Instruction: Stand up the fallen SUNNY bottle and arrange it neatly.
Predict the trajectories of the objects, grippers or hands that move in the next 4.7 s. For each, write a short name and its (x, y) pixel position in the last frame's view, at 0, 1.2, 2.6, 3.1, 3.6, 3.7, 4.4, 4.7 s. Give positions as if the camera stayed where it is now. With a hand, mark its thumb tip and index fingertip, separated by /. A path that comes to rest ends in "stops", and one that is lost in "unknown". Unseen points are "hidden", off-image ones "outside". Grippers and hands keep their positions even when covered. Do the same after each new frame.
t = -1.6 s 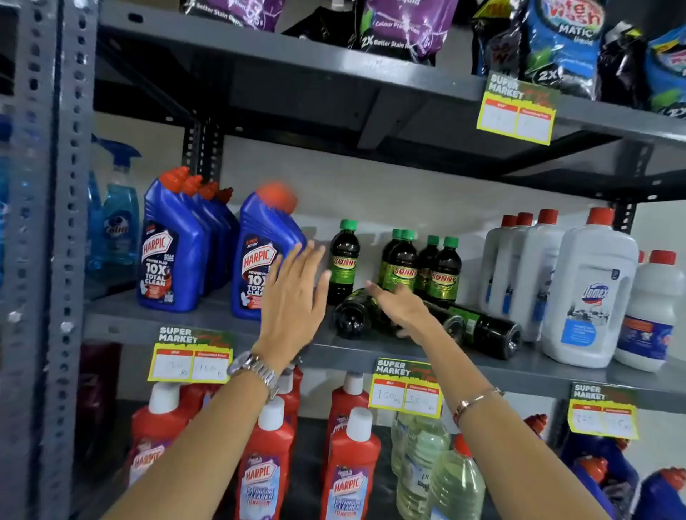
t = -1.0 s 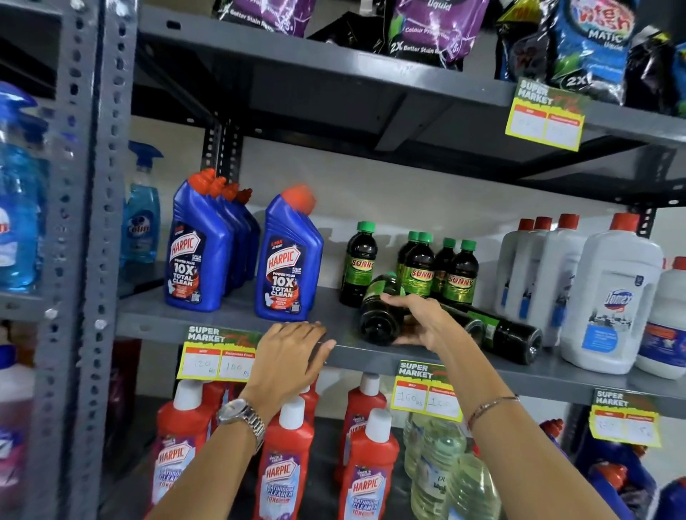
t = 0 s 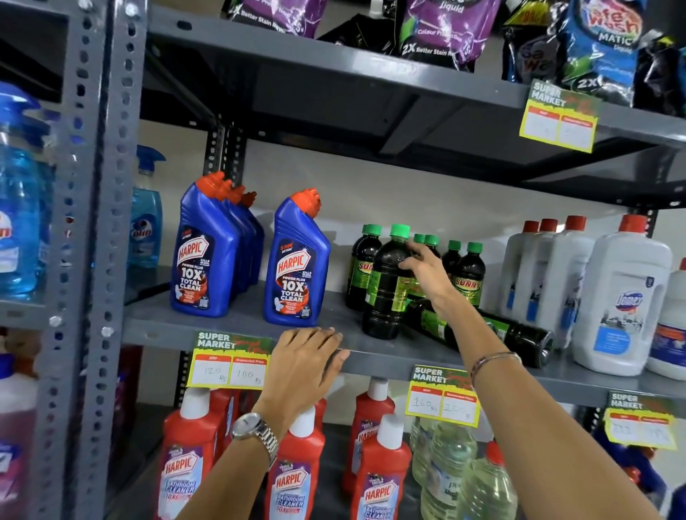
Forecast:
dark SUNNY bottle with green cap: (431, 321) (431, 321) (431, 321) (431, 321) (439, 321) (442, 314) (461, 295) (459, 296)
left hand: (342, 349)/(337, 339) (341, 353)/(334, 338) (345, 349)/(338, 337) (415, 357)/(410, 337) (425, 363)/(414, 350) stops
right hand: (398, 265)/(405, 243) (393, 258)/(408, 246) (399, 264)/(408, 248) (423, 281)/(439, 268) (436, 325)/(452, 308) (441, 313)/(459, 297) (454, 306)/(487, 287) (471, 270)/(472, 252)

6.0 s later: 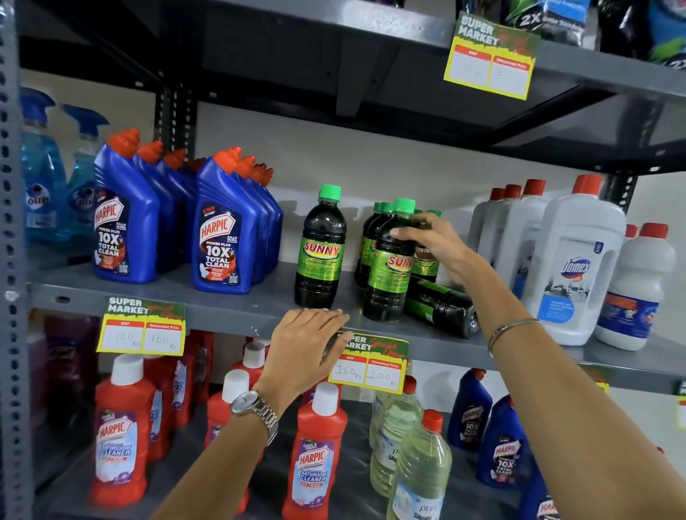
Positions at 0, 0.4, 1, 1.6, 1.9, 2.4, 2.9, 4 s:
dark SUNNY bottle with green cap: (441, 306) (441, 306) (441, 306) (443, 310) (461, 314) (467, 278) stops
left hand: (348, 331)/(343, 319) (348, 330)/(342, 319) (347, 331)/(343, 319) (399, 352)/(399, 331) (408, 349)/(406, 329) stops
right hand: (394, 231)/(405, 219) (389, 232)/(403, 220) (389, 235)/(401, 218) (418, 283)/(428, 274) (430, 292)/(447, 298) (435, 285)/(465, 265) (456, 249)/(462, 230) (461, 248)/(472, 233)

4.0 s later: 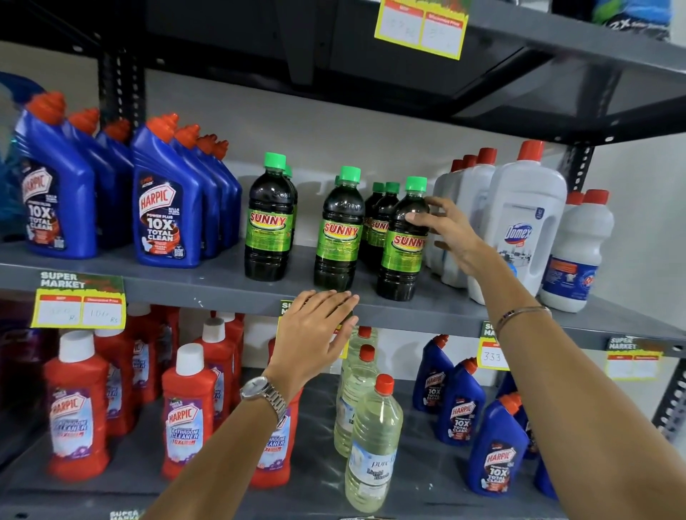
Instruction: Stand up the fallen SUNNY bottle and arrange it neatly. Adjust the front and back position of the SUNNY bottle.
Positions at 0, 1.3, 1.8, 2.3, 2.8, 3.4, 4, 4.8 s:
dark SUNNY bottle with green cap: (340, 231) (338, 230) (347, 231) (345, 230) (344, 229) (348, 230) (354, 232) (344, 231)
left hand: (352, 313)/(353, 296) (348, 281)/(327, 250) (360, 277)/(335, 247) (357, 278)/(334, 250) (357, 277)/(333, 249) (361, 279)/(331, 241) (283, 269)/(254, 231) (271, 267)/(248, 227)
right hand: (407, 216)/(421, 201) (381, 292)/(405, 261) (386, 285)/(404, 257) (389, 289)/(407, 261) (389, 290)/(407, 260) (386, 288)/(403, 264) (326, 267)/(359, 254) (319, 264)/(349, 249)

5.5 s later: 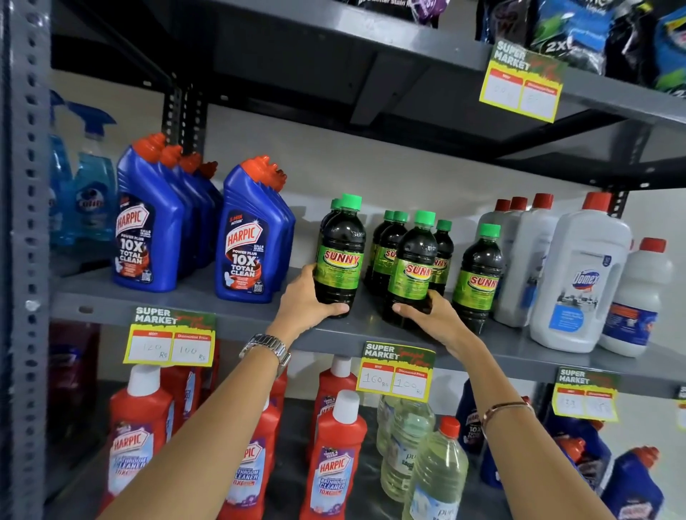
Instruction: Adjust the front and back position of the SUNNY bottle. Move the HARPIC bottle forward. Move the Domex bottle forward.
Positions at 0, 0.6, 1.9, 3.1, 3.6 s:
left hand: (349, 307)/(321, 264) (176, 250)/(100, 215) (346, 249)/(322, 214) (577, 327)/(547, 279) (576, 324)/(547, 277)
right hand: (394, 305)/(415, 291) (237, 284)/(275, 260) (434, 265)/(443, 254) (617, 335)/(655, 333) (620, 336)/(664, 335)

